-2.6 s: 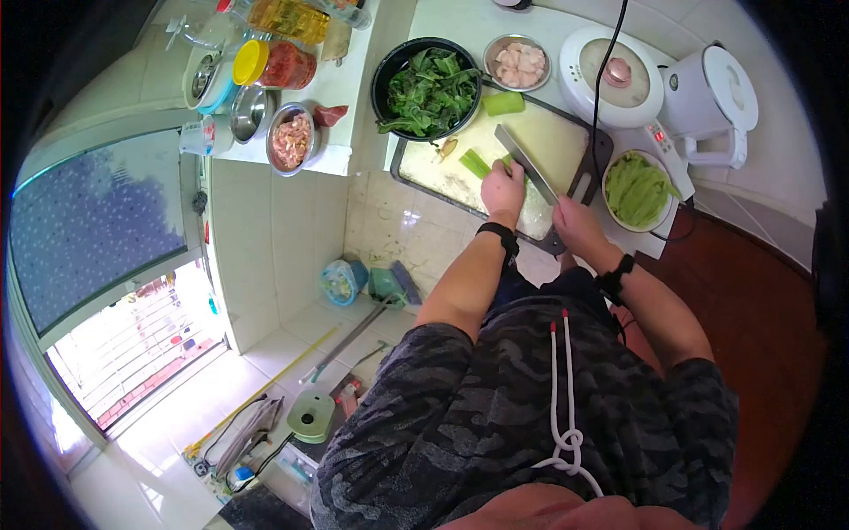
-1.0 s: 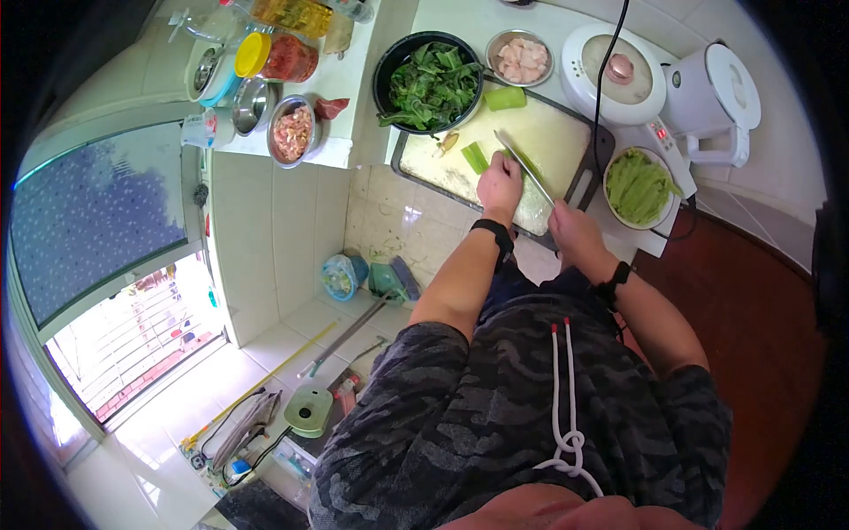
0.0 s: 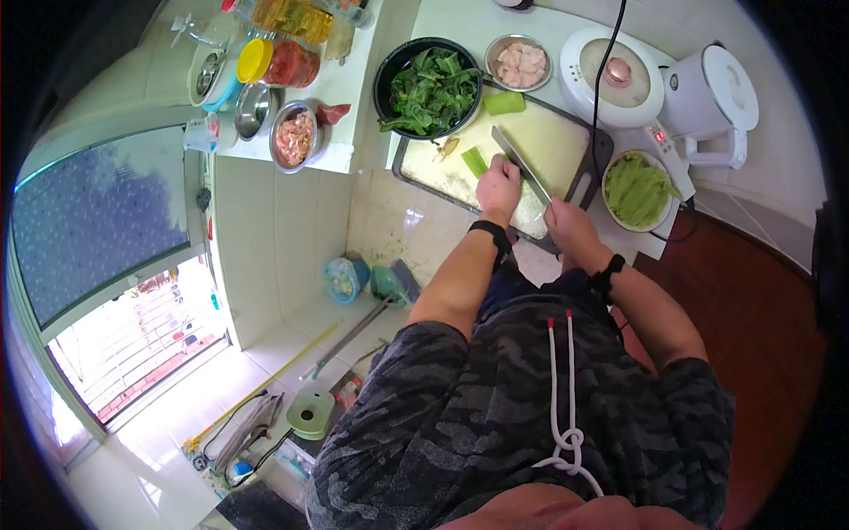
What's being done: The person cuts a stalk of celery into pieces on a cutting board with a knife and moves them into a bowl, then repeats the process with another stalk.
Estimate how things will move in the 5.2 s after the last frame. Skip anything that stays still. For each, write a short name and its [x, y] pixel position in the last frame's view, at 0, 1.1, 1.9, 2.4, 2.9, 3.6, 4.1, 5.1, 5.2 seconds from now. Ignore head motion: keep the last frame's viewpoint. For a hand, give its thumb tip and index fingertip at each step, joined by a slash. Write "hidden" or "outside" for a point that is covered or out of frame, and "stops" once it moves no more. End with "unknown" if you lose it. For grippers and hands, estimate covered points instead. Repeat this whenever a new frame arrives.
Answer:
right hand: [549, 209]/[554, 211] [551, 217]/[557, 219] [547, 198]/[553, 200] [547, 213]/[554, 214] [555, 225]/[562, 226] [551, 220]/[558, 222] [548, 220]/[555, 223] [544, 213]/[549, 216] [540, 206]/[545, 209]

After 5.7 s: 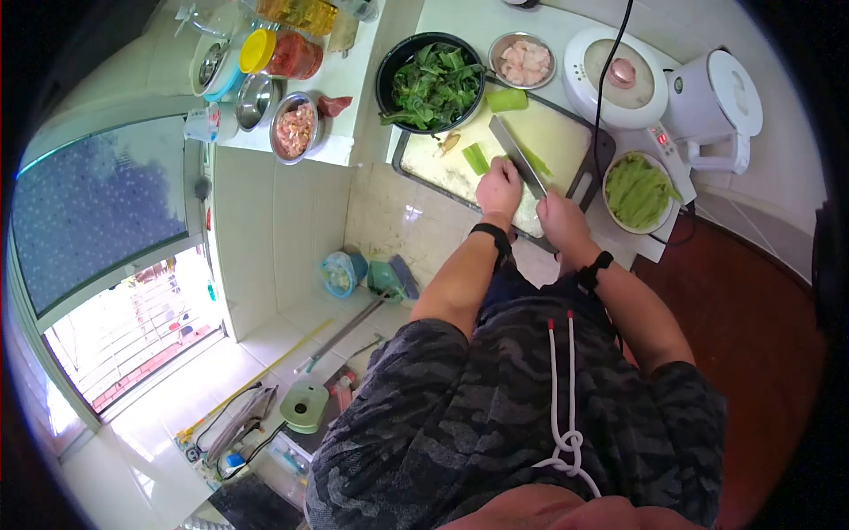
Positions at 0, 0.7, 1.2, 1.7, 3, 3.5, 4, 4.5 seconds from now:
steel cleaver knife: [519, 156] [532, 170] [524, 162] [522, 158] [516, 160] [514, 161] [517, 174] [513, 171]
right hand: [542, 201]/[549, 205] [552, 217]/[557, 221] [544, 209]/[550, 214] [542, 203]/[547, 208] [541, 205]/[549, 210] [540, 205]/[547, 210] [544, 220]/[551, 221] [540, 217]/[547, 219]

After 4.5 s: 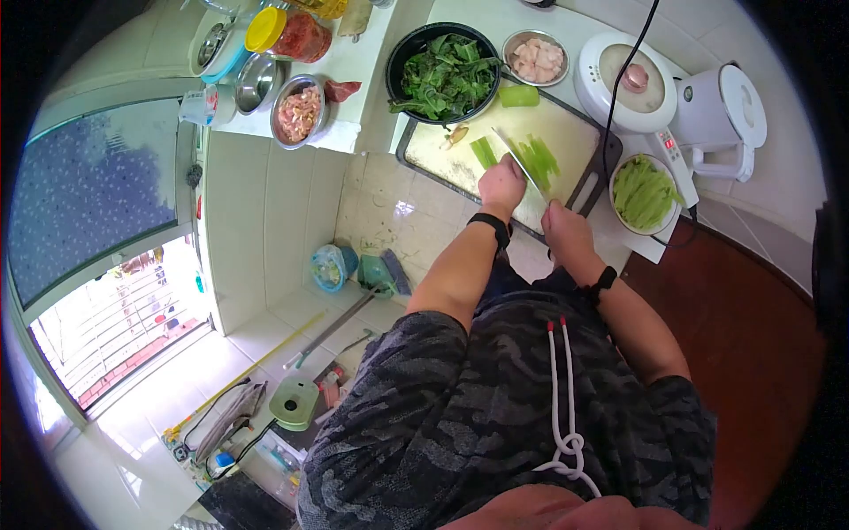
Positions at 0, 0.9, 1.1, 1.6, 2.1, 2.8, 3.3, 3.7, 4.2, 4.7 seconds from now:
right hand: [548, 213]/[555, 216] [549, 211]/[556, 212] [544, 204]/[550, 206] [547, 199]/[554, 203] [555, 213]/[561, 220] [547, 203]/[553, 210] [550, 208]/[556, 215] [545, 196]/[551, 202] [547, 210]/[552, 202] [548, 208]/[553, 206]

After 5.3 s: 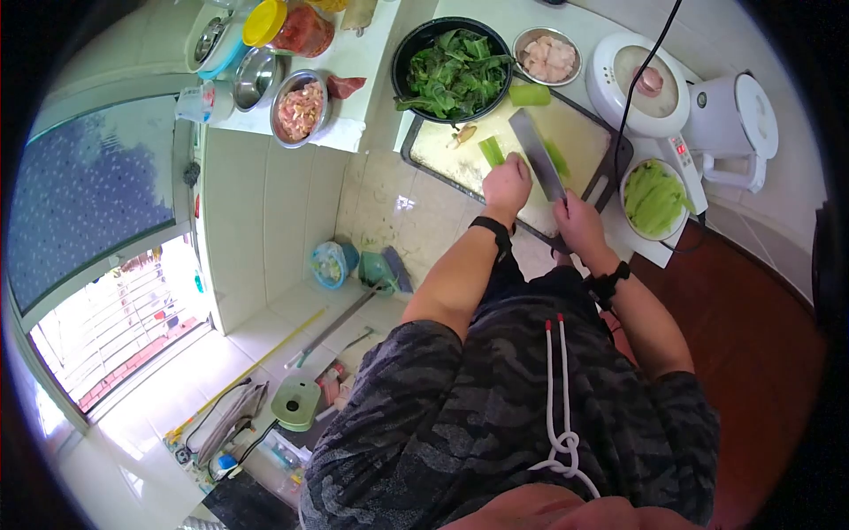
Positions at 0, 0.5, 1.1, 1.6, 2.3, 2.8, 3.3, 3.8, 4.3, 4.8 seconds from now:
steel cleaver knife: [537, 155] [556, 194] [589, 184] [559, 166] [678, 238] [671, 247] [572, 178] [551, 179] [550, 175] [548, 171]
green celery piece: [527, 162] [552, 165] [552, 165] [547, 156] [669, 192] hidden hidden hidden hidden hidden
green celery piece: [491, 151] [491, 151] [491, 151] [491, 151] [491, 151] [509, 156] [528, 162] stops
left hand: [521, 161]/[516, 164] [541, 175]/[537, 165] [522, 139]/[519, 135] [553, 160]/[538, 133] [666, 208]/[674, 199] [526, 142]/[525, 134] [531, 165]/[515, 150] [537, 168]/[521, 161] stops
right hand: [558, 202]/[563, 199] [576, 225]/[585, 214] [602, 238]/[605, 241] [555, 220]/[554, 222] [658, 277]/[653, 285] [660, 299]/[653, 306] [585, 231]/[594, 239] [581, 228]/[585, 217] [585, 221]/[587, 215] [580, 220]/[584, 214]

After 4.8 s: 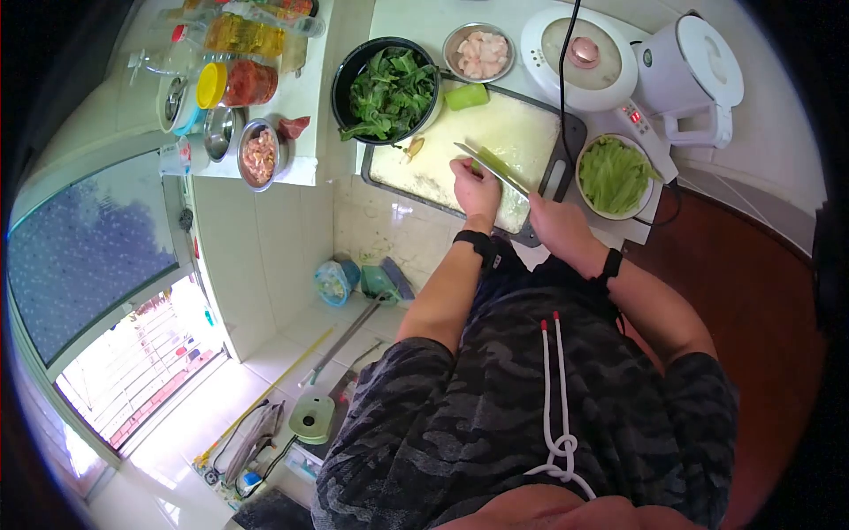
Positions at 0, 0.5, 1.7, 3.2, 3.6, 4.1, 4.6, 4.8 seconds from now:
right hand: [534, 212]/[538, 205] [527, 205]/[529, 196] [527, 206]/[531, 199] [525, 216]/[529, 212] [524, 214]/[528, 208] [516, 209]/[520, 204] [527, 206]/[532, 200] [526, 204]/[531, 196]

